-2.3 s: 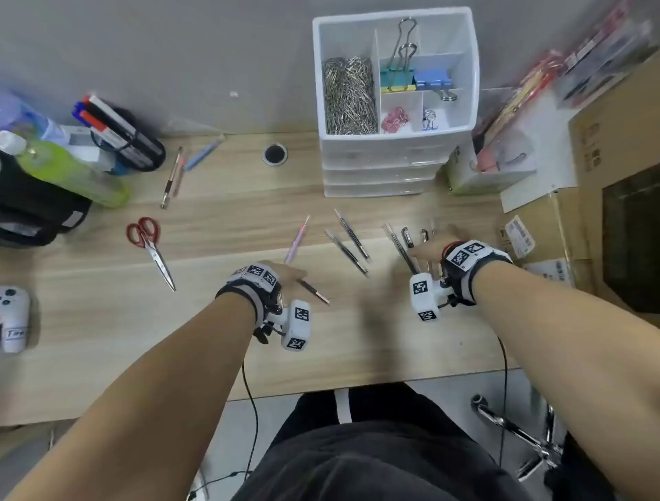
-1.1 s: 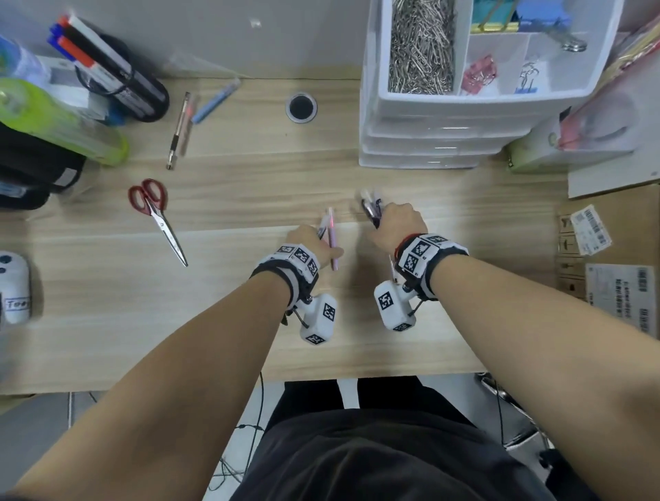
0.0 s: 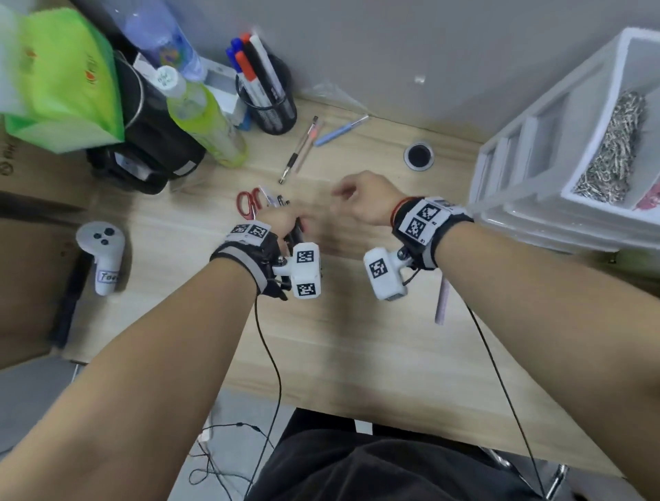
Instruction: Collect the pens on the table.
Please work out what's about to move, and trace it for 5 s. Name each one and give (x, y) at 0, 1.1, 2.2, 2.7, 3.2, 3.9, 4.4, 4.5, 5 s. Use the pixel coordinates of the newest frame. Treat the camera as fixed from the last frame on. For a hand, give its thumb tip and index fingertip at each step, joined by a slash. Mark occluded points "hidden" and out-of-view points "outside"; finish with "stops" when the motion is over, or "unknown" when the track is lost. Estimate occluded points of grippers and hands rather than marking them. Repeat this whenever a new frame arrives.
red-handled scissors: (251, 208) (318, 240) (460, 325) (462, 332) (463, 340) stops
bunch of black and clear pens: (286, 219) (307, 220) (450, 281) (502, 288) (494, 275) (471, 299) (479, 297) (468, 285) (472, 259)
clear pen with black grip: (298, 151) (364, 198) (512, 300) (516, 317) (518, 270) (512, 287) (550, 297) (568, 293) (512, 269)
orange marker: (308, 146) (373, 213) (531, 304) (575, 346) (533, 315) (491, 329) stops
left hand: (312, 212)/(310, 232) (318, 243)/(305, 235) (468, 306)/(450, 301) (486, 289)/(499, 277) (497, 295)/(488, 297) (517, 313)/(488, 311) (515, 294)/(513, 302) (497, 276)/(499, 285) (541, 259)/(493, 264)
right hand: (333, 207)/(332, 194) (389, 234)/(388, 229) (540, 320)/(536, 325) (581, 371)/(569, 362) (547, 338)/(535, 341) (521, 327)/(515, 333) (553, 267)/(546, 283) (579, 263)/(567, 277) (494, 315)/(492, 312)

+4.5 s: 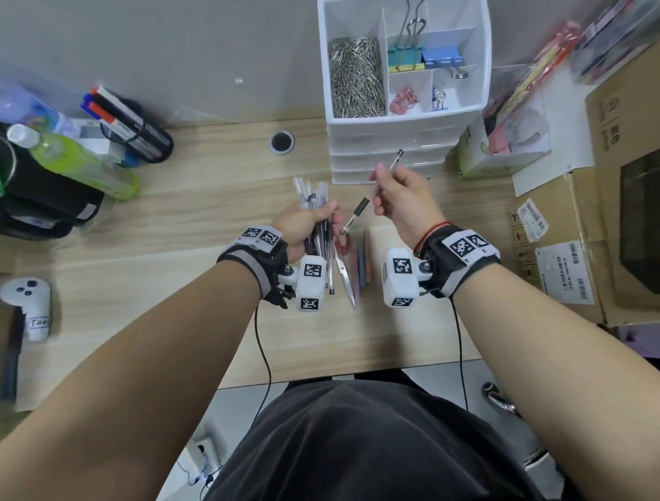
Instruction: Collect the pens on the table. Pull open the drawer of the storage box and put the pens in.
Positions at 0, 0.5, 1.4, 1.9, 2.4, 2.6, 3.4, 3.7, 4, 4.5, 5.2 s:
bunch of black and clear pens: (318, 220) (299, 195) (301, 175) (291, 164) (299, 100) (302, 100) (324, 135) (355, 165) (384, 172) (382, 168) (389, 168)
clear pen with black grip: (371, 193) (318, 188) hidden hidden hidden hidden hidden hidden hidden hidden hidden
clear plastic drawer: (395, 142) (395, 142) (395, 142) (395, 142) (394, 141) (399, 149) (403, 181) (411, 173) stops
left hand: (334, 204)/(339, 211) (336, 173)/(324, 195) (322, 154)/(322, 173) (323, 156)/(310, 178) (333, 93)/(316, 131) (335, 97)/(318, 132) (345, 154)/(338, 159) (381, 179)/(372, 181) (404, 192)/(406, 194) (395, 171)/(362, 156) (384, 183)/(369, 184)
right hand: (376, 170)/(372, 183) (323, 230)/(322, 228) (346, 165)/(312, 196) (389, 159)/(387, 157) (387, 155)/(384, 156) (381, 177)/(378, 172) (415, 201)/(423, 209) (400, 139)/(393, 172) (383, 147)/(388, 175) (400, 154)/(404, 150) (402, 174)/(406, 156)

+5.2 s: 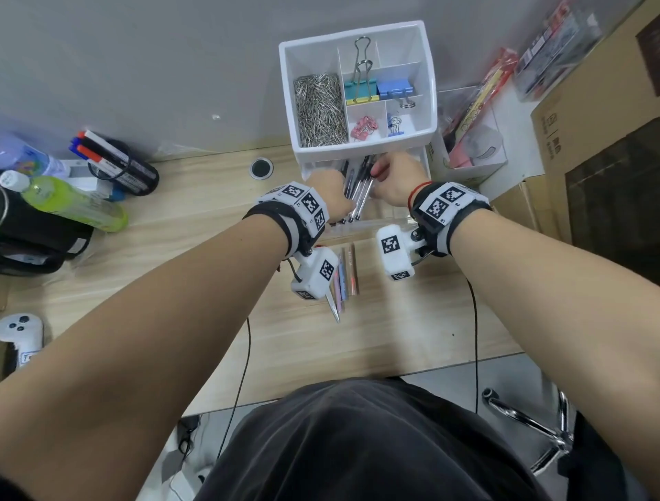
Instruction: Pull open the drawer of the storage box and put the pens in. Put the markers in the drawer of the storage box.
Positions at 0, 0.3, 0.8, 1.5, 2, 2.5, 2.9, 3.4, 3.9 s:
bunch of black and clear pens: (356, 188) (353, 193) (352, 186) (343, 184) hidden hidden hidden hidden hidden
clear plastic drawer: (365, 196) (365, 196) (365, 196) (362, 186) (357, 164) (363, 166) stops
clear plastic drawer: (353, 181) (353, 181) (353, 181) (353, 181) (353, 181) (353, 181) (363, 181) (368, 197) (368, 198)
left hand: (351, 202)/(339, 204) (347, 189)/(350, 169) (355, 202)/(354, 196) (324, 231)/(284, 143) (315, 158)/(309, 134) (304, 167)/(302, 131) (304, 171)/(307, 135) (303, 189)/(295, 126) (326, 226)/(326, 227)
right hand: (370, 192)/(372, 176) (369, 188)/(366, 173) (369, 190)/(357, 178) (393, 215)/(418, 215) (380, 186)/(376, 158) (385, 200)/(381, 201) (361, 195)/(365, 193) (361, 229)/(359, 236) (377, 215)/(383, 222)

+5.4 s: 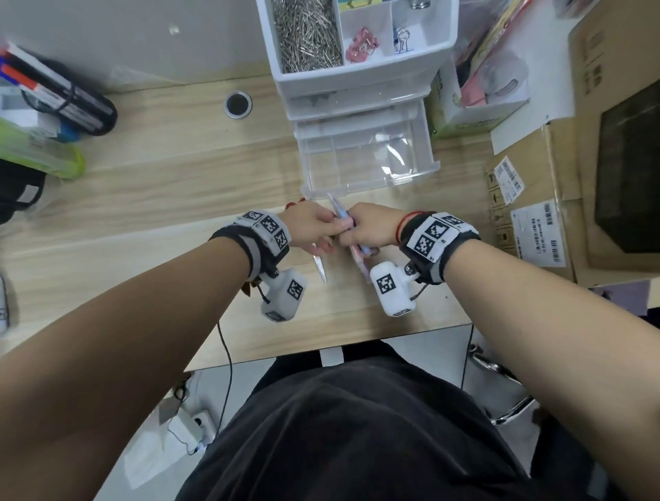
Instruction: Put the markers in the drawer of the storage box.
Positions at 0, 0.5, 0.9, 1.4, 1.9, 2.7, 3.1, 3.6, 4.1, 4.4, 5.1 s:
pink and lilac marker: (358, 257) (354, 186) (314, 137) (328, 116) (327, 121) (333, 161) (321, 155) (306, 148) (298, 124) stops
blue marker: (344, 216) (369, 150) (383, 113) (374, 113) (382, 106) (346, 147) (334, 128) (338, 132) (343, 137) (323, 137) (316, 122)
orange marker: hidden (360, 141) (363, 106) (344, 141) (347, 111) (331, 120) (324, 123) (325, 117) (328, 131) (309, 124) (309, 124)
left hand: (353, 220)/(341, 237) (355, 160)/(365, 170) (325, 140)/(335, 157) (350, 143)/(347, 158) (339, 152)/(341, 156) (310, 183)/(299, 171) (311, 185)/(299, 171) (302, 189)/(299, 171) (321, 186)/(296, 170) (321, 200)/(296, 171) (323, 196)/(277, 107)
right hand: (341, 243)/(351, 252) (344, 168)/(352, 177) (349, 125)/(351, 134) (354, 140)/(335, 127) (353, 112)/(353, 116) (333, 145)/(341, 158) (316, 147)/(339, 159) (312, 168)/(327, 175) (340, 134)/(358, 145) (330, 149)/(332, 142) (446, 189)/(441, 134)

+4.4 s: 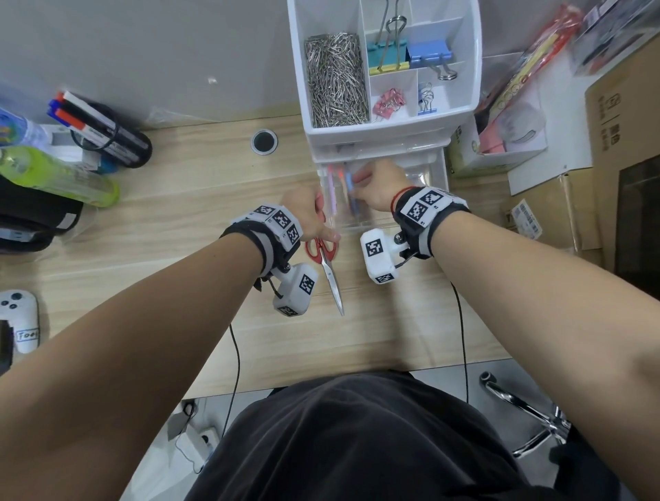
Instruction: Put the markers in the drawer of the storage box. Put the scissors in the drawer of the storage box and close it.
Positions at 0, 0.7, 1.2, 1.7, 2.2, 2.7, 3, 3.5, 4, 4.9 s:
red-handled scissors: (327, 268) (327, 268) (327, 268) (327, 268) (327, 268) (327, 268) (327, 268) (340, 276) (389, 192) (383, 191)
clear plastic drawer: (383, 190) (383, 190) (384, 177) (377, 165) stops
clear plastic drawer: hidden hidden hidden (374, 179) (371, 179) (382, 197) stops
left hand: (342, 240)/(320, 212) (345, 237)/(305, 153) (330, 195)/(304, 145) (324, 167)/(301, 137) (335, 188)/(316, 172) (334, 202)/(314, 181) (313, 232)/(312, 220) (339, 266)/(324, 267) (336, 219)/(341, 209) (330, 229)/(313, 204)
right hand: (352, 191)/(354, 183) (464, 233)/(460, 179) (411, 189)/(439, 129) (422, 157)/(444, 126) (366, 184)/(364, 187) (367, 228)/(373, 219) (350, 252)/(352, 245) (341, 271)/(343, 257) (418, 192)/(416, 177) (426, 191)/(425, 187)

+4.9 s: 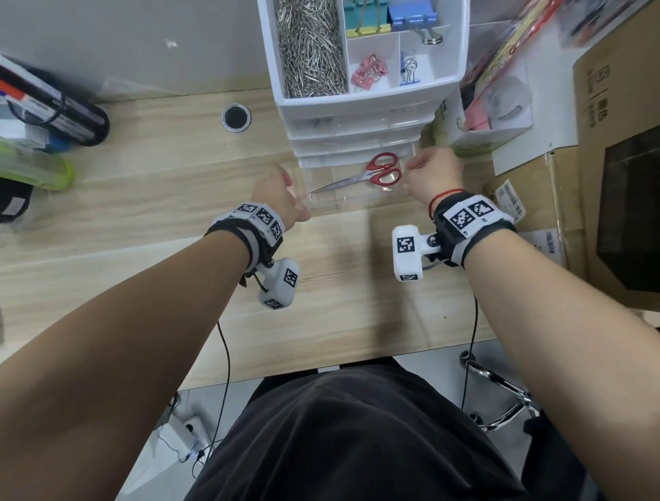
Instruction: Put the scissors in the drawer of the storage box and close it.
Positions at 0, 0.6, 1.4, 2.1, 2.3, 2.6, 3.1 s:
clear plastic drawer: (358, 183) (359, 175) (354, 157) stops
left hand: (309, 212)/(290, 185) (313, 206)/(280, 143) (309, 158)/(294, 148) (318, 176)/(296, 150) (317, 176)/(298, 152) (314, 177)/(296, 151) (302, 158)/(293, 144)
right hand: (409, 171)/(408, 167) (393, 180)/(422, 130) (395, 158)/(412, 128) (408, 157)/(420, 131) (411, 154)/(418, 128) (407, 152)/(412, 139) (402, 148)/(413, 130)

